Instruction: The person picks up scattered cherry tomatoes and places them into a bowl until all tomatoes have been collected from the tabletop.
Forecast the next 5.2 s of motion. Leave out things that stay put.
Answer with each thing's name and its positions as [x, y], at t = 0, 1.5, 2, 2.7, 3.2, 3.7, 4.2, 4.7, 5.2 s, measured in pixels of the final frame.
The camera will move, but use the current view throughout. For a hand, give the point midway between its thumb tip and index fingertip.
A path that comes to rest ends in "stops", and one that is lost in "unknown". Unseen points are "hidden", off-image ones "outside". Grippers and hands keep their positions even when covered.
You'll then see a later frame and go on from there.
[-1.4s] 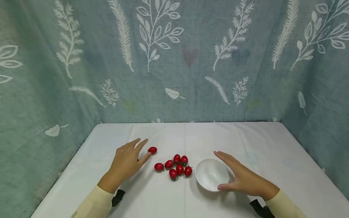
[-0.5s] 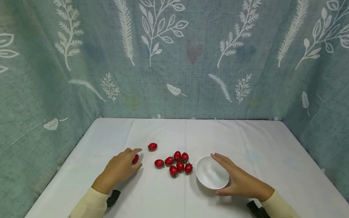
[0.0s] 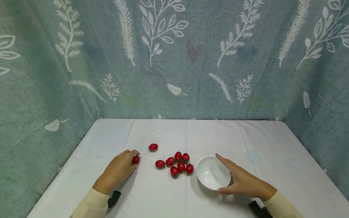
red cherry tomato: [135, 160] [202, 164] [205, 172] [206, 172] [206, 170] [207, 171] stops
left hand: [132, 161] [197, 165] [200, 173] [200, 172] [201, 171] [201, 170] [198, 167] [188, 158] [184, 162]

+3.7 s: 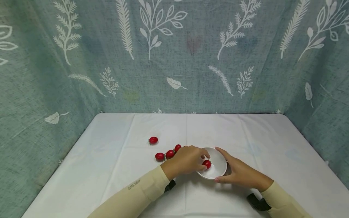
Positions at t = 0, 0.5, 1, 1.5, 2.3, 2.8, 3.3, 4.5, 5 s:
left hand: [201, 163] [197, 159] [187, 151] [183, 155] [184, 161] stops

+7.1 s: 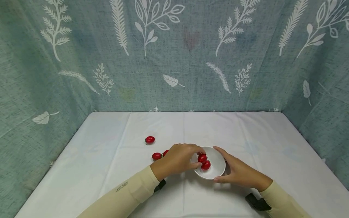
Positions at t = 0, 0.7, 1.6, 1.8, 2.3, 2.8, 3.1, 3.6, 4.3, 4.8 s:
left hand: [196, 159] [199, 163] [198, 160] [194, 156] [187, 149] [183, 149] stops

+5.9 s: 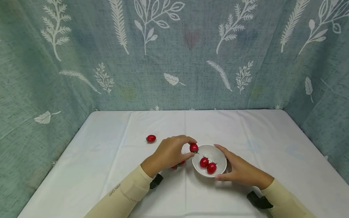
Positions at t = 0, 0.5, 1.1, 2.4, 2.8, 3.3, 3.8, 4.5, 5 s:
red cherry tomato: [194, 148] [198, 153] [199, 157] [198, 159] [195, 162] stops
left hand: [188, 149] [192, 154] [193, 158] [193, 160] [192, 158] [183, 148] [175, 146] [173, 149] [173, 149]

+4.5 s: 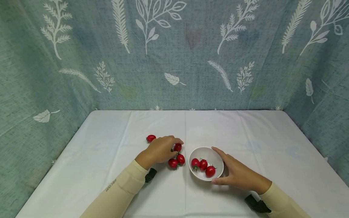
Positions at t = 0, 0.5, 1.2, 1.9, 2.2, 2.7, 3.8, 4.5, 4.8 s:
red cherry tomato: [178, 147] [178, 147] [177, 147] [178, 145] [180, 143] [188, 144] [204, 160] stops
left hand: [173, 149] [173, 149] [172, 149] [173, 146] [175, 145] [182, 145] [198, 161] [199, 166] [200, 166]

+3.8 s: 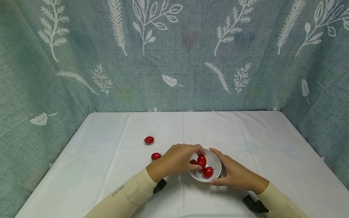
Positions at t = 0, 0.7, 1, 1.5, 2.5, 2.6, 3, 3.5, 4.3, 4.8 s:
left hand: [196, 162] [197, 167] [197, 167] [197, 166] [186, 154] [183, 153] [176, 157] [174, 161] stops

